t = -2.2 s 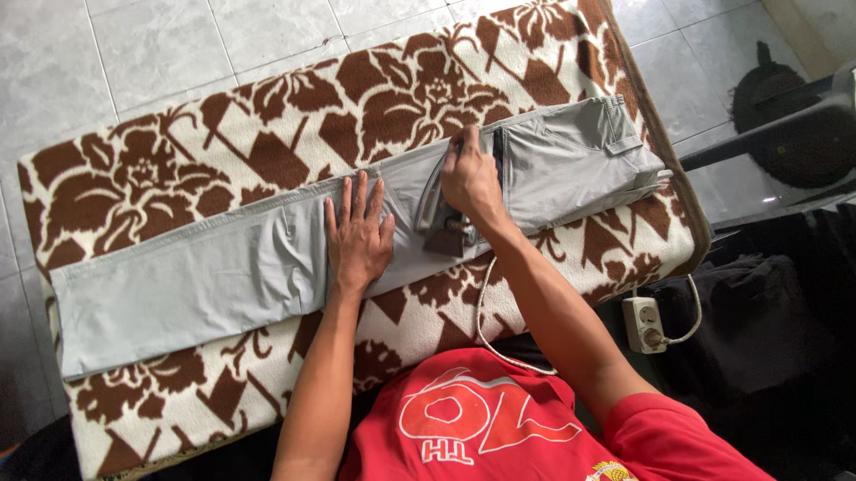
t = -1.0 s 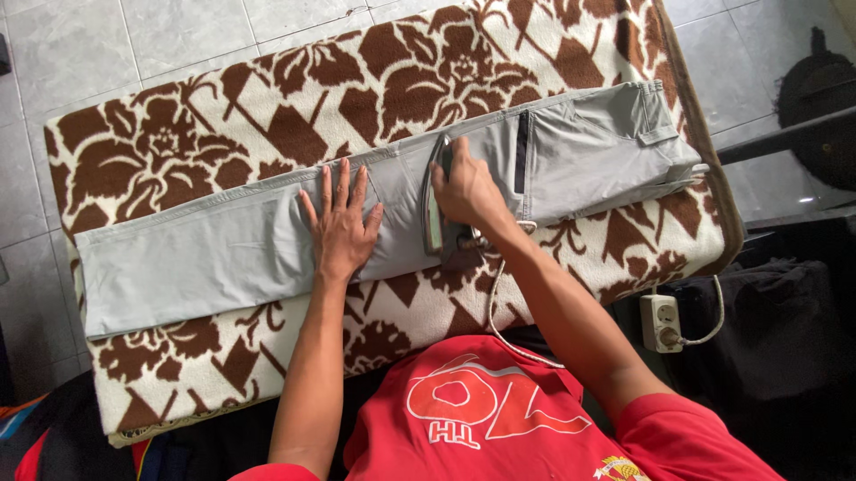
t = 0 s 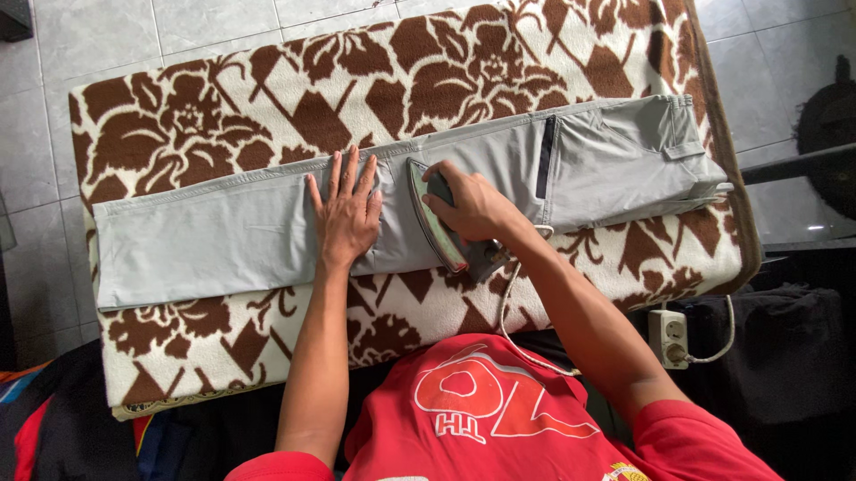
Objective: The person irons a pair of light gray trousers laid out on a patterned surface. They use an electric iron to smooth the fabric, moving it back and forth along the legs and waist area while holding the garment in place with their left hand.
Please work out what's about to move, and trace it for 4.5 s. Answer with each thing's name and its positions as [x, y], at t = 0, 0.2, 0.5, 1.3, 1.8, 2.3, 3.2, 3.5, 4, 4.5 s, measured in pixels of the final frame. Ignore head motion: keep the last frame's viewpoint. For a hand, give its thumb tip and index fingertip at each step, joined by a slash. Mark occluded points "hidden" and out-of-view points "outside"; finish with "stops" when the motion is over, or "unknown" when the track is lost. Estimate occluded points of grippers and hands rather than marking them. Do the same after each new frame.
electric iron with white cord: [451, 224] [442, 204] [442, 232] [418, 218] [405, 232] [400, 208] [454, 209] [453, 191] [501, 126] [575, 147]
left hand: [378, 192]/[370, 158] [374, 193]/[369, 159] [367, 190]/[358, 172] [364, 181]/[356, 187] [363, 181]/[356, 186] [363, 185]/[354, 187] [378, 183]/[356, 173] [378, 184]/[355, 174] [457, 233]/[443, 227] [603, 343]/[622, 322]
right hand: [427, 194]/[431, 177] [414, 177]/[421, 163] [410, 200]/[417, 186] [386, 189]/[397, 178] [377, 197]/[386, 186] [380, 172]/[395, 164] [435, 174]/[451, 161] [436, 156]/[451, 144] [511, 90]/[529, 74] [562, 126]/[569, 95]

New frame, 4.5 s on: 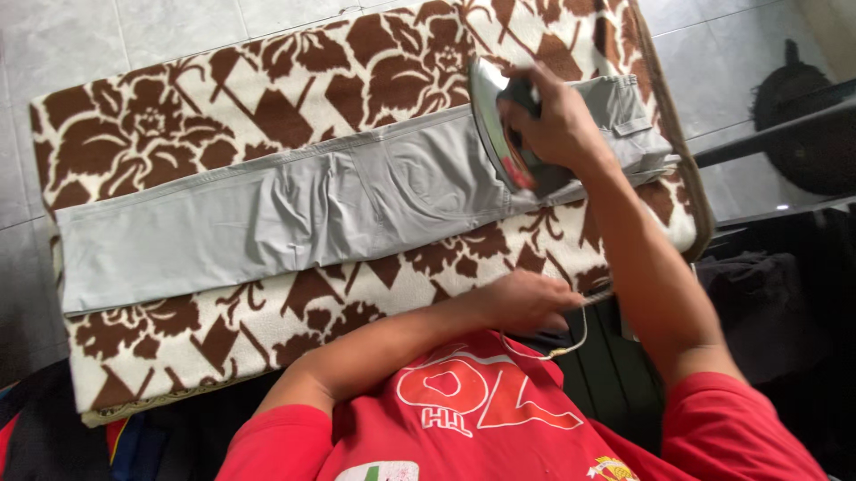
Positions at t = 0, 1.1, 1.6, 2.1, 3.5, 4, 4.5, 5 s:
electric iron with white cord: [515, 130] [452, 165] [530, 172] [543, 144] [593, 163] [629, 125] [637, 134] [643, 130]
left hand: [560, 318]/[577, 297] [406, 199]/[381, 152] [447, 191]/[429, 140] [475, 188]/[456, 138] stops
right hand: [500, 109]/[505, 79] [429, 136]/[448, 127] [526, 139]/[538, 131] [544, 106]/[564, 91] [598, 128]/[620, 112] [625, 89]/[654, 67] [637, 103]/[661, 84] [646, 98]/[673, 81]

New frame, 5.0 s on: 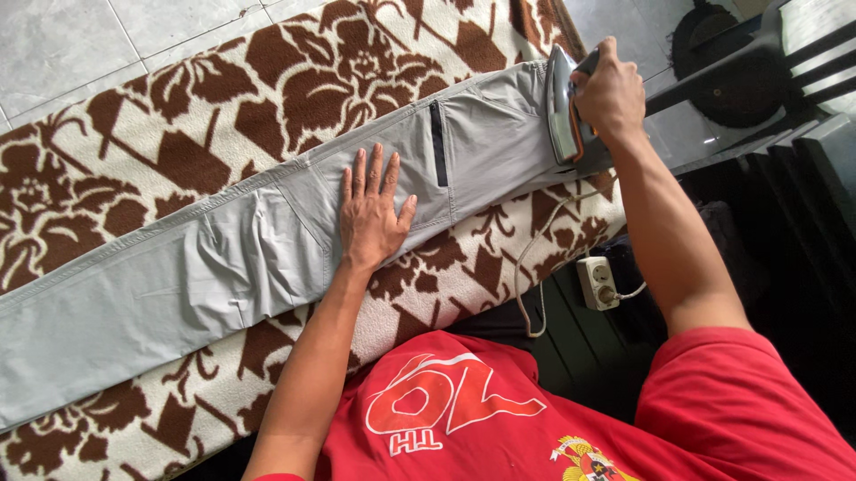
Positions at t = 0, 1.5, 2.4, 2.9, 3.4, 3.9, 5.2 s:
electric iron with white cord: [578, 111] [578, 75] [476, 155] [479, 156] [482, 138] [507, 131] [561, 115]
right hand: [575, 78]/[598, 57] [574, 39]/[600, 9] [468, 117]/[476, 94] [466, 122]/[479, 94] [476, 101]/[489, 77] [503, 90]/[513, 73] [557, 80]/[571, 55]

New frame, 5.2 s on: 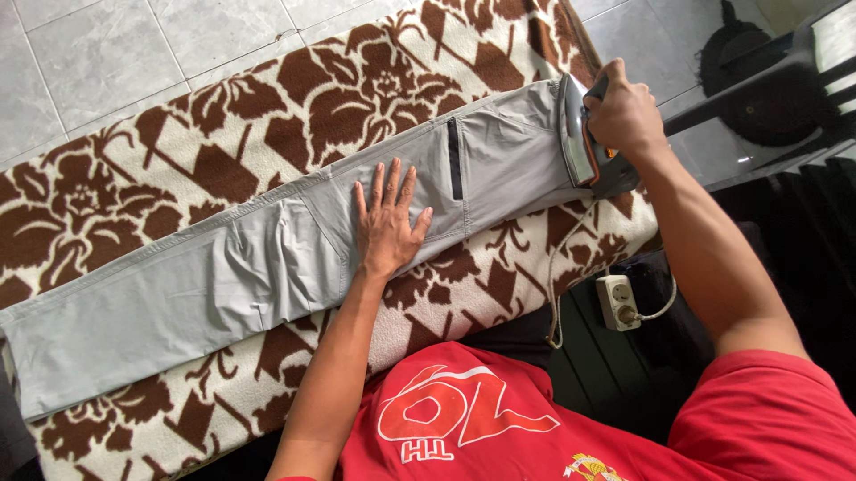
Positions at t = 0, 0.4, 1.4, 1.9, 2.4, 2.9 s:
electric iron with white cord: [594, 136] [598, 113] [380, 209] [375, 221] [367, 246] [377, 250]
left hand: [428, 211]/[409, 167] [407, 205]/[388, 168] [351, 271]/[296, 199] [355, 285]/[298, 196] [345, 305]/[288, 196] [346, 309]/[288, 200]
right hand: [591, 101]/[606, 77] [598, 78]/[620, 49] [363, 183]/[368, 162] [360, 195]/[365, 178] [351, 221]/[356, 210] [365, 223]/[367, 208]

